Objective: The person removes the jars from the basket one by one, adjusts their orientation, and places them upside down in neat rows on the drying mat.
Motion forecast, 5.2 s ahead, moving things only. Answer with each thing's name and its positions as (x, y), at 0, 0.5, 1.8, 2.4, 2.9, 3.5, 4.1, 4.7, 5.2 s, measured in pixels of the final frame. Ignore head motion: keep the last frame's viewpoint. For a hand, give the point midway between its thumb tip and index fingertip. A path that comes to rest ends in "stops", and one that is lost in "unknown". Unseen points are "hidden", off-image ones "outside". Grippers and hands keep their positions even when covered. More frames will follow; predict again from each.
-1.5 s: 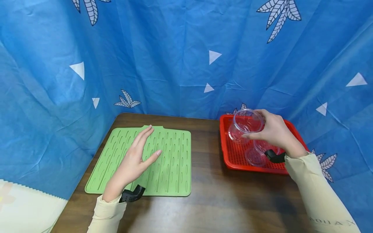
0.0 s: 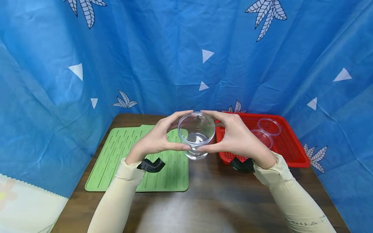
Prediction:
clear plastic jar: (196, 135) (191, 130) (182, 116) (185, 120) (183, 125) (175, 127) (159, 121) (141, 121) (125, 131)
right hand: (200, 131) (196, 127) (198, 118) (201, 120) (200, 123) (193, 123) (170, 116) (143, 117) (122, 127)

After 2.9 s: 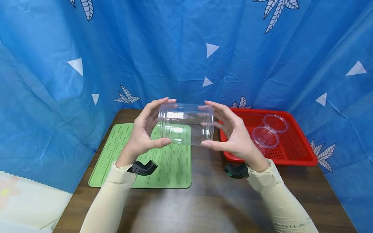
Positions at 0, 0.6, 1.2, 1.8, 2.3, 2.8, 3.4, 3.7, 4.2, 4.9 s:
clear plastic jar: (186, 124) (178, 126) (161, 119) (142, 119) (126, 129) (116, 141) stops
left hand: (169, 118) (162, 120) (136, 124) (121, 148) (109, 169) (108, 174) stops
right hand: (204, 122) (196, 122) (172, 114) (145, 114) (123, 124) (108, 138) (103, 136) (102, 136) (102, 136) (107, 128)

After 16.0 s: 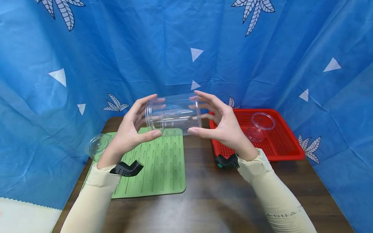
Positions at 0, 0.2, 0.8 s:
clear plastic jar: (174, 115) (170, 116) (154, 118)
left hand: (158, 114) (152, 119) (131, 148)
right hand: (192, 110) (186, 110) (156, 112)

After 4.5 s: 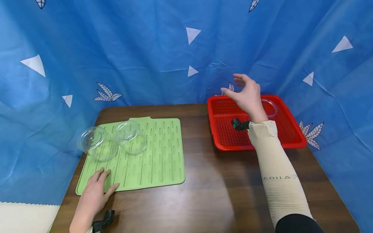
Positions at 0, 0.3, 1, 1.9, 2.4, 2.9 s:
clear plastic jar: (264, 113) (264, 113) (264, 113) (264, 114) (266, 104) (262, 90)
left hand: (112, 179) (112, 179) (111, 179) (111, 179) (111, 179) (113, 159)
right hand: (228, 81) (260, 86) (277, 98) (271, 110) (274, 100) (264, 86)

